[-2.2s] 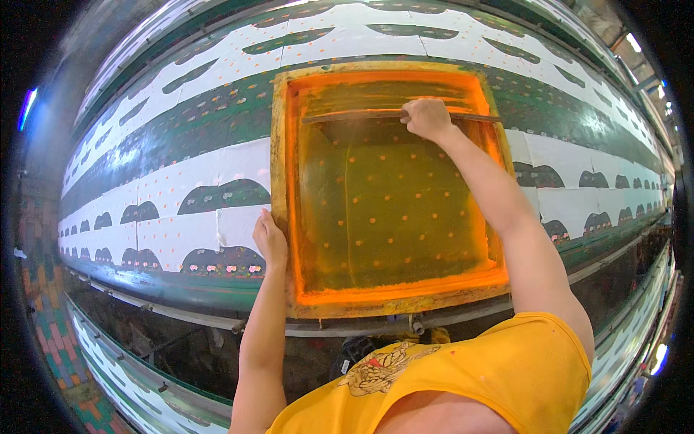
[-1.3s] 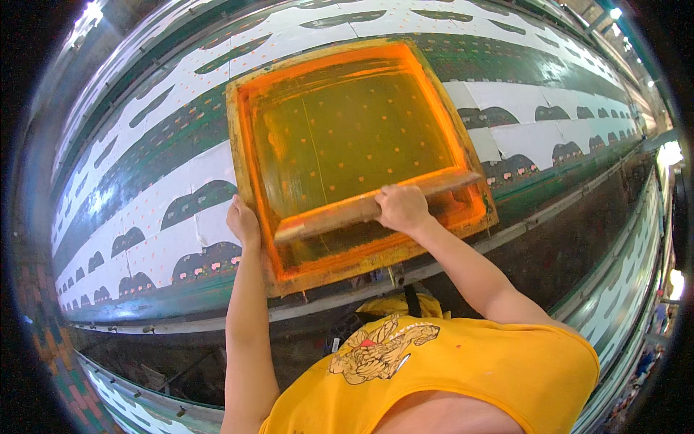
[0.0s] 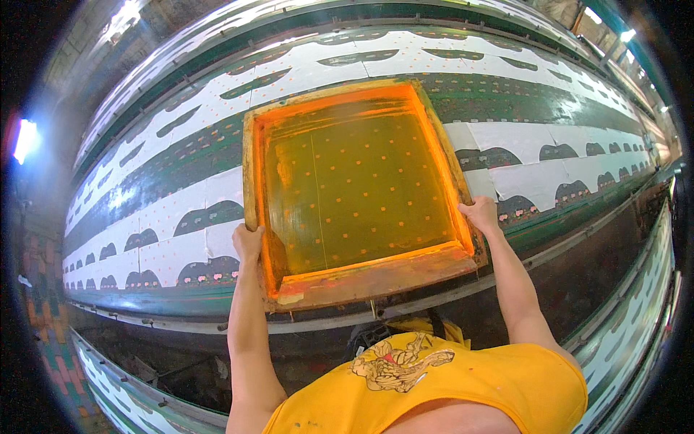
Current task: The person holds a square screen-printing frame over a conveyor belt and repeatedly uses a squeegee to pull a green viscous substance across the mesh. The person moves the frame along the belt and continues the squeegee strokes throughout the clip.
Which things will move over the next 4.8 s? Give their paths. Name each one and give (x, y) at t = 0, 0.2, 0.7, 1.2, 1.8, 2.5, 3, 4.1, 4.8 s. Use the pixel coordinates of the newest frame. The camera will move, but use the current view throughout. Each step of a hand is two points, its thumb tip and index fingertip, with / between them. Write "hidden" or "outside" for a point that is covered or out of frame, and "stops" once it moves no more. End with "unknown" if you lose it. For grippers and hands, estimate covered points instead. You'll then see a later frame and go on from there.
square wooden screen-printing frame: (356, 190) (356, 184) (457, 158) (526, 149) (550, 146) (556, 154) (557, 159) (549, 165) (550, 163)
long wooden squeegee: (380, 277) (379, 274) (476, 249) (542, 229) (570, 211) (574, 217) (573, 214) (570, 211) (550, 137)
left hand: (261, 225)/(250, 228) (253, 219)/(243, 222) (330, 188)/(316, 190) (425, 167)/(409, 167) (501, 166)/(494, 166) (512, 175)/(505, 175) (507, 177)/(499, 178) (513, 171)/(503, 171) (518, 175)/(509, 175)
right hand: (460, 206)/(474, 210) (464, 202)/(477, 207) (538, 179)/(548, 186) (580, 171)/(586, 177) (591, 167)/(593, 170) (592, 173)/(594, 178) (593, 177)/(593, 173) (581, 211)/(579, 204) (552, 141)/(551, 137)

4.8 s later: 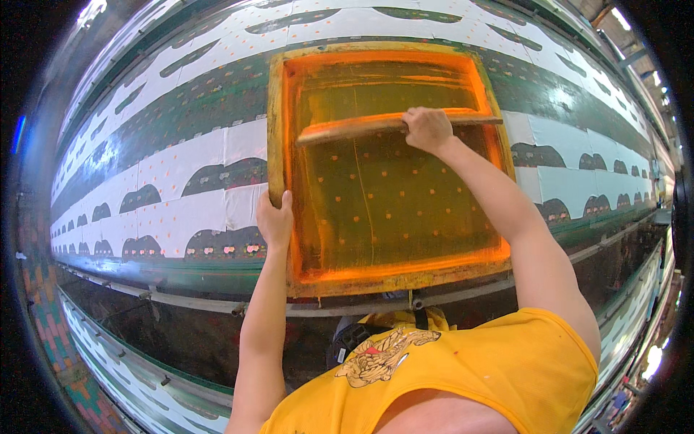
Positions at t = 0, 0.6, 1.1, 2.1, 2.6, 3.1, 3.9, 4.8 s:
square wooden screen-printing frame: (390, 168) (389, 165) (390, 167) (400, 161) (406, 155) (512, 158) (585, 152) (587, 163)
long wooden squeegee: (399, 124) (386, 73) (400, 183) (407, 260) (413, 258) (503, 254) (579, 222) (587, 226)
left hand: (286, 192)/(275, 190) (281, 192)/(272, 191) (268, 185)/(273, 189) (283, 189)/(270, 186) (280, 183)/(268, 179) (371, 171)/(355, 168) (525, 149)/(514, 146) (551, 172)/(546, 167)
right hand: (411, 131)/(412, 123) (387, 76)/(395, 63) (403, 191)/(414, 183) (500, 197)/(509, 200) (507, 195)/(516, 200) (575, 192)/(582, 202) (615, 185)/(618, 192) (608, 188)/(612, 195)

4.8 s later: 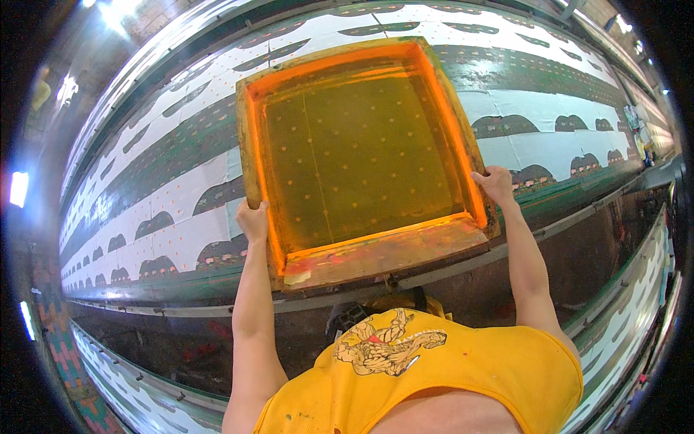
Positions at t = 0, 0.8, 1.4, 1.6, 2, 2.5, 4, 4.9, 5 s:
square wooden screen-printing frame: (360, 157) (362, 162) (358, 167) (356, 164) (356, 169) (355, 167) (363, 160) (472, 137) (493, 134)
long wooden squeegee: (387, 253) (382, 250) (380, 250) (368, 215) (354, 117) (344, 85) (386, 249) (486, 227) (506, 223)
left hand: (265, 200)/(256, 198) (276, 198)/(263, 200) (259, 192)/(266, 200) (249, 199)/(262, 204) (256, 202)/(263, 213) (257, 204)/(262, 212) (270, 201)/(258, 203) (344, 169)/(331, 170) (372, 164)/(358, 164)
right hand: (472, 174)/(493, 182) (404, 265)/(395, 252) (396, 253)/(392, 248) (382, 222)/(379, 218) (362, 121)/(362, 117) (344, 89)/(353, 79) (468, 177)/(484, 182) (548, 158)/(558, 165) (561, 158)/(569, 166)

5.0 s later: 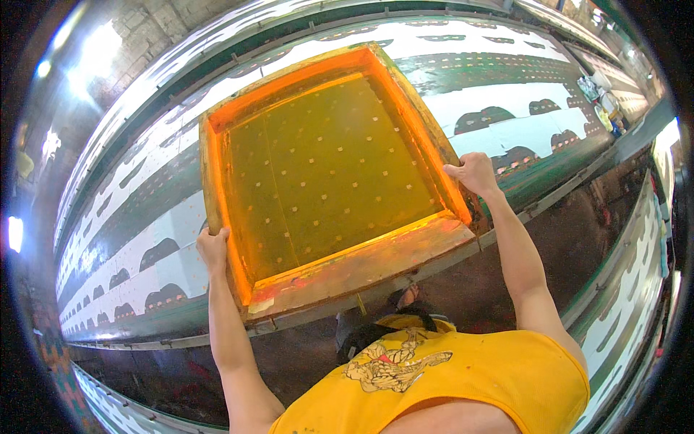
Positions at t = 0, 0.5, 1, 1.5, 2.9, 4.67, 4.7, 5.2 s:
square wooden screen-printing frame: (331, 174) (415, 135) (464, 130) (475, 130) (463, 137) stops
long wooden squeegee: (363, 266) (443, 225) (499, 204) (506, 198) (499, 185) (509, 189) stops
left hand: (225, 230)/(218, 230) (300, 181)/(289, 184) (388, 168)/(377, 167) (403, 165)/(393, 165) (382, 163)/(387, 171) (393, 162)/(389, 175) (393, 161)/(389, 174) (405, 162)/(390, 170)
right hand: (445, 170)/(466, 175) (509, 144)/(524, 152) (532, 141)/(543, 148) (534, 142)/(544, 147) (509, 187)/(507, 182) (514, 188)/(512, 187) (515, 190)/(513, 189) (533, 163)/(531, 154)

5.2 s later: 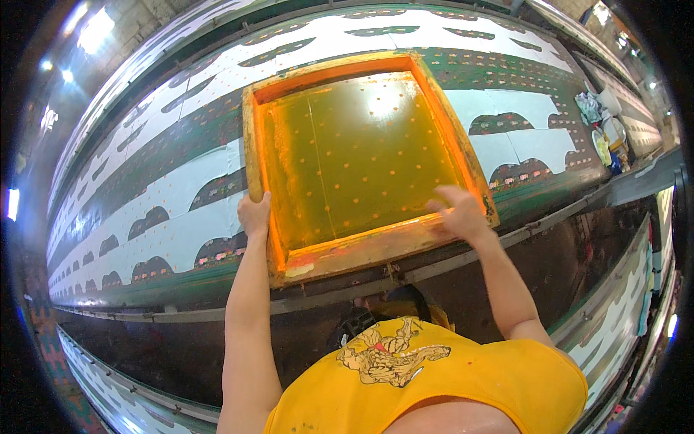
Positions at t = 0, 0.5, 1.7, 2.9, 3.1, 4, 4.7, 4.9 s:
square wooden screen-printing frame: (358, 161) (363, 157) (514, 120) (554, 131) (552, 131) (545, 134) stops
long wooden squeegee: (387, 244) (388, 244) (532, 199) (567, 187) (565, 187) (566, 176) (566, 167) (553, 138)
left hand: (268, 190)/(256, 197) (265, 196)/(253, 200) (414, 132)/(399, 133) (510, 139)/(500, 139) (507, 141)/(499, 141) (510, 139)/(499, 141) (514, 136)/(503, 138) (514, 138)/(505, 140)
right hand: (431, 209)/(440, 193) (467, 174)/(485, 183) (571, 149)/(579, 158) (587, 149)/(591, 154) (586, 150)/(590, 154) (578, 179)/(576, 174) (577, 164)/(576, 160) (565, 136)/(563, 132)

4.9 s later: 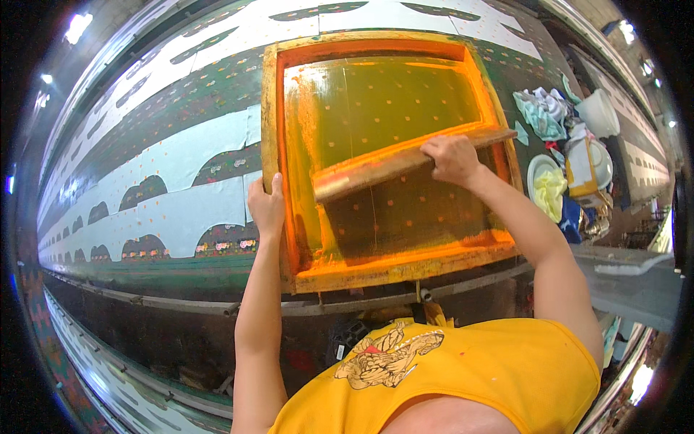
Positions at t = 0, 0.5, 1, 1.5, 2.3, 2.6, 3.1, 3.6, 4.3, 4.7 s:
square wooden screen-printing frame: (387, 157) (386, 155) (389, 153) (386, 157) (400, 154) (399, 150) (332, 160) (197, 308) (246, 416) outside
long wooden squeegee: (414, 162) (386, 65) (387, 54) (389, 135) (407, 250) (407, 249) (383, 273) (307, 348) (313, 351) (369, 370)
left hand: (277, 175)/(270, 178) (275, 179)/(269, 180) (275, 178)/(269, 181) (261, 175)/(268, 184) (284, 178)/(267, 178) (277, 181)/(264, 181) (225, 232)/(214, 232) (205, 382)/(202, 385) outside outside
right hand: (436, 162)/(433, 154) (395, 71)/(395, 69) (399, 54)/(397, 48) (389, 137)/(403, 133) (502, 189)/(513, 188) (503, 184)/(517, 189) (494, 148)/(516, 155) (299, 149)/(322, 131) (152, 278)/(147, 254) (170, 394)/(147, 368)

